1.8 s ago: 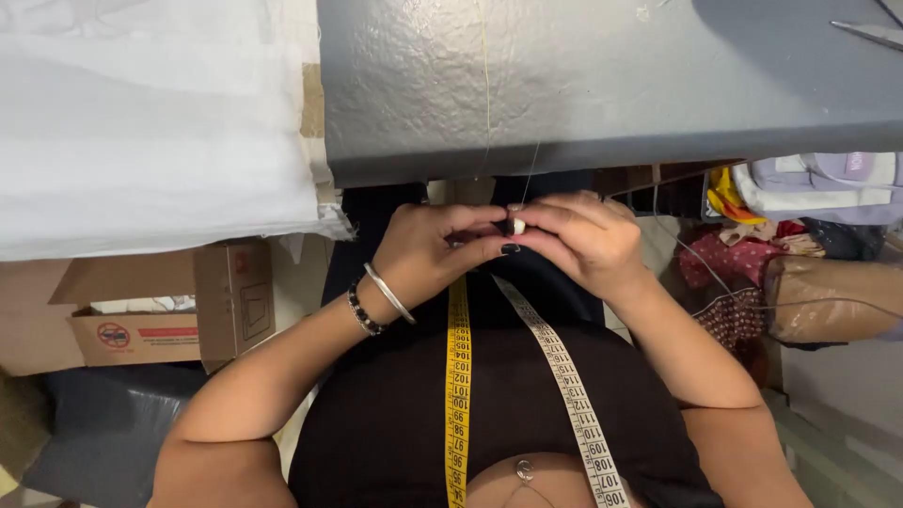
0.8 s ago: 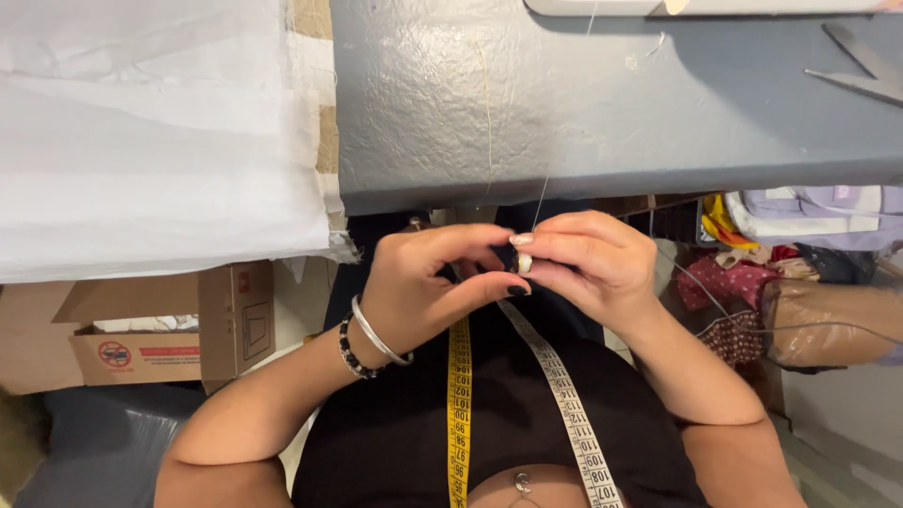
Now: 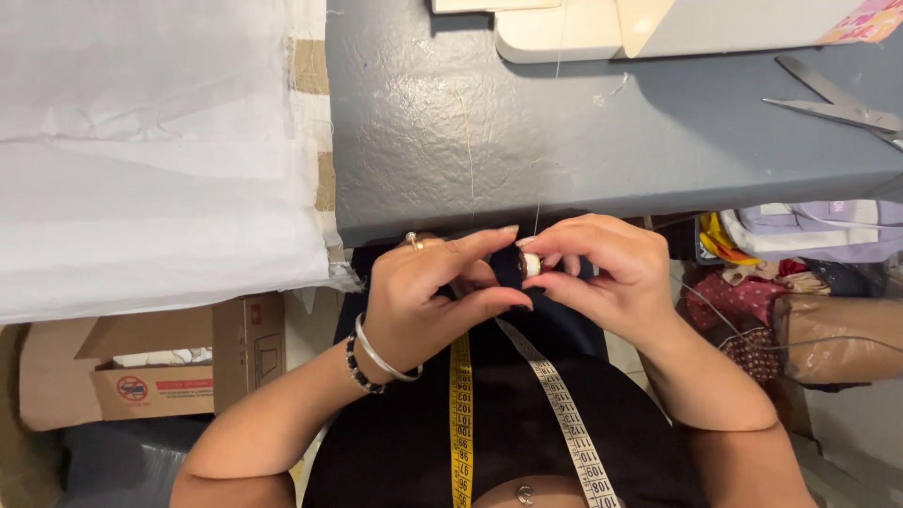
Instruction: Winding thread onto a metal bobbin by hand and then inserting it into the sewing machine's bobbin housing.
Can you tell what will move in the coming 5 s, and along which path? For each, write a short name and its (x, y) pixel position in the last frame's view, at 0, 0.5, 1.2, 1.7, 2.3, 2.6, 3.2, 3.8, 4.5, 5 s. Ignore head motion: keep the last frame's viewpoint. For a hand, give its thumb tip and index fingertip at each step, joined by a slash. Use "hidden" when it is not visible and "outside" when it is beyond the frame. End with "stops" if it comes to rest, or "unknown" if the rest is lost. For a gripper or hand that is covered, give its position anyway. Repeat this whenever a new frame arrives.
metal bobbin with white thread: (531, 264) (532, 253) (542, 219) (543, 200) (557, 146) (554, 136) (575, 78) (589, 11) outside (594, 35)
left hand: (523, 295)/(511, 235) (525, 273)/(525, 234) (535, 234)/(532, 208) (533, 210)/(550, 175) (541, 168)/(546, 130) (542, 151)/(561, 111) (574, 104)/(569, 58) (578, 28)/outside outside (599, 55)/(575, 41)
right hand: (525, 276)/(532, 249) (571, 266)/(557, 220) (539, 228)/(546, 204) (554, 194)/(543, 181) (558, 176)/(563, 116) (563, 136)/(545, 136) (565, 117)/(580, 31) (587, 44)/outside outside (585, 63)/(591, 4)

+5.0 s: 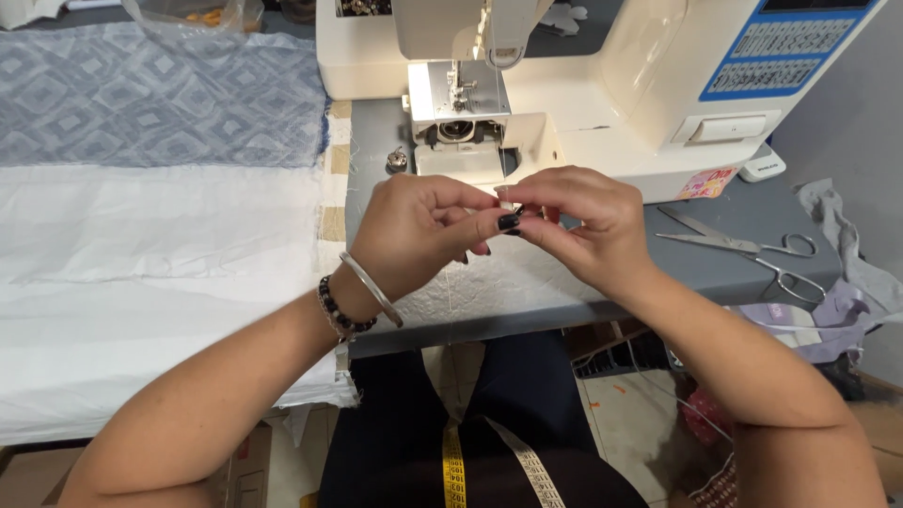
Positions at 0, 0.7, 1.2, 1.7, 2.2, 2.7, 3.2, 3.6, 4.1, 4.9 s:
metal bobbin with white thread: (511, 207) (511, 344) (507, 352) (512, 339) (504, 318) (499, 295) (495, 266) (486, 245) (486, 213) (497, 170)
left hand: (511, 219)/(502, 209) (514, 358)/(512, 324) (508, 369)/(500, 343) (507, 351)/(503, 323) (502, 347)/(491, 288) (499, 311)/(496, 283) (487, 278)/(482, 258) (488, 255)/(485, 233) (484, 231)/(478, 216) (498, 201)/(496, 144)
right hand: (509, 221)/(506, 192) (537, 371)/(525, 330) (510, 363)/(507, 346) (517, 355)/(520, 326) (504, 335)/(501, 308) (510, 326)/(507, 274) (498, 275)/(496, 254) (509, 242)/(499, 235) (492, 222)/(485, 200) (502, 185)/(499, 157)

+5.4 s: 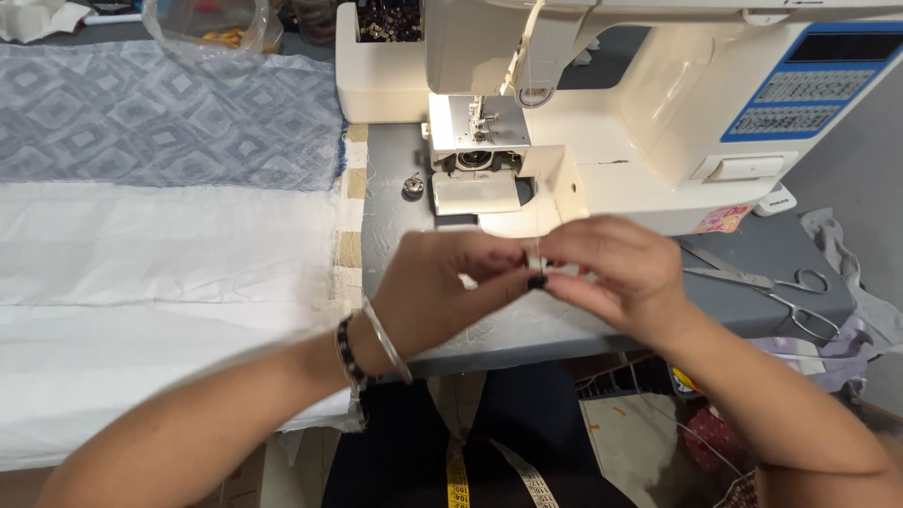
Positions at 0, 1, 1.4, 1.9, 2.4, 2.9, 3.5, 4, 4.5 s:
metal bobbin with white thread: (536, 264) outside (513, 462) (511, 446) (520, 431) (531, 400) (540, 379) (543, 362) (534, 332)
left hand: (536, 279)/(532, 259) outside/(533, 503) (508, 467)/(512, 449) (511, 458)/(505, 430) (521, 437)/(517, 424) (534, 416)/(528, 387) (540, 407)/(529, 356) (543, 369)/(542, 352) (536, 348)/(533, 331)
right hand: (536, 278)/(532, 246) outside/(536, 470) (513, 470)/(514, 457) (509, 446)/(507, 432) (514, 432)/(517, 429) (525, 411)/(531, 386) (538, 387)/(537, 365) (556, 360)/(539, 361) (540, 336)/(531, 320)

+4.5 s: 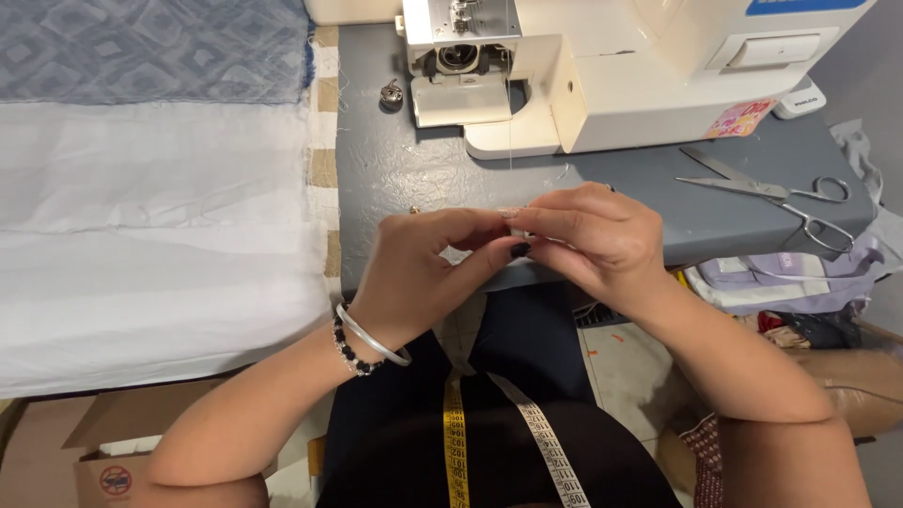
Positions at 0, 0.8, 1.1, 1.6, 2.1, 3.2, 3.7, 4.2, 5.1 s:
metal bobbin with white thread: (518, 233) (495, 179) (489, 158) (490, 146) (500, 281) (509, 303) (517, 291) (527, 283) (532, 222)
left hand: (517, 247)/(516, 231) (490, 183)/(485, 172) (487, 178)/(486, 142) (478, 142)/(469, 115) (509, 297)/(507, 291) (508, 315)/(504, 297) (512, 305)/(516, 282) (530, 302)/(525, 278) (535, 240)/(534, 206)
right hand: (525, 239)/(515, 220) (499, 192)/(490, 159) (501, 175)/(502, 142) (485, 163)/(482, 127) (513, 291)/(504, 269) (511, 313)/(508, 295) (517, 297)/(516, 273) (528, 317)/(535, 254) (542, 253)/(546, 201)

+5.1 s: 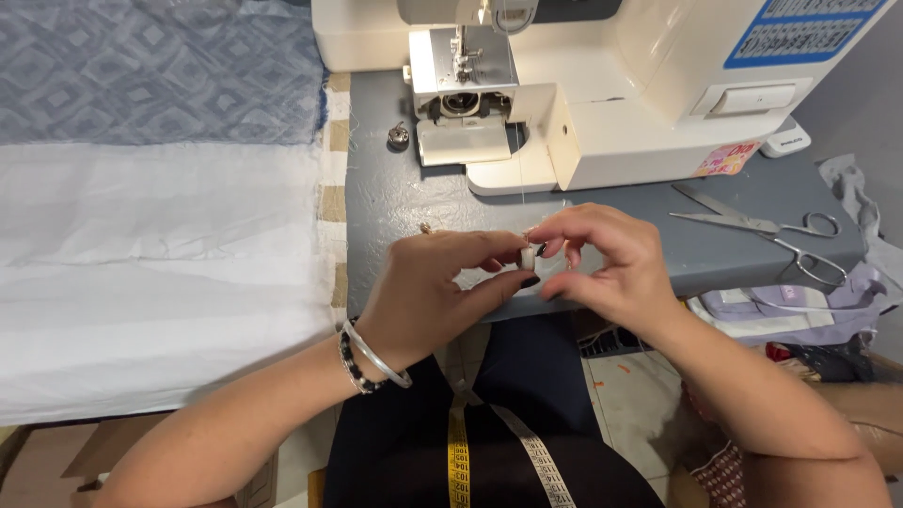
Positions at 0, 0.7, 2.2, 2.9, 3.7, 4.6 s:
metal bobbin with white thread: (526, 258) (523, 214) (503, 305) (493, 380) (485, 370) (488, 352)
left hand: (529, 275)/(527, 244) (528, 225)/(518, 217) (507, 324)/(507, 300) (497, 391)/(497, 374) (488, 380)/(485, 354) (487, 361)/(486, 338)
right hand: (536, 287)/(540, 238) (524, 229)/(522, 200) (516, 315)/(505, 302) (489, 384)/(497, 377) (499, 383)/(494, 354) (491, 358)/(491, 347)

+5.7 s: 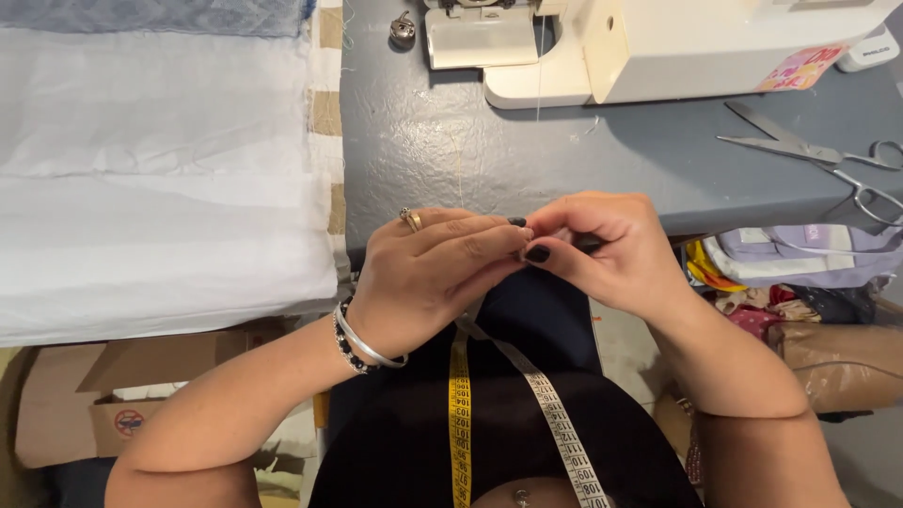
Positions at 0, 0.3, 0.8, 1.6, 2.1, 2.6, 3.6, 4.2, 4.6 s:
metal bobbin with white thread: (525, 244) (523, 223) (530, 194) (536, 130) (530, 90) (517, 157) (513, 100) (523, 30) outside
left hand: (523, 256)/(521, 238) (515, 242)/(510, 215) (531, 208)/(528, 183) (537, 155)/(534, 121) (519, 91)/(520, 98) (522, 179)/(520, 146) (516, 122)/(512, 85) (531, 33)/(520, 38) (539, 20)/outside
right hand: (529, 243)/(526, 242) (525, 235)/(524, 208) (559, 196)/(536, 209) (596, 114)/(544, 140) (523, 115)/(523, 75) (557, 142)/(546, 169) (551, 71)/(523, 128) (519, 52)/outside outside/(533, 16)

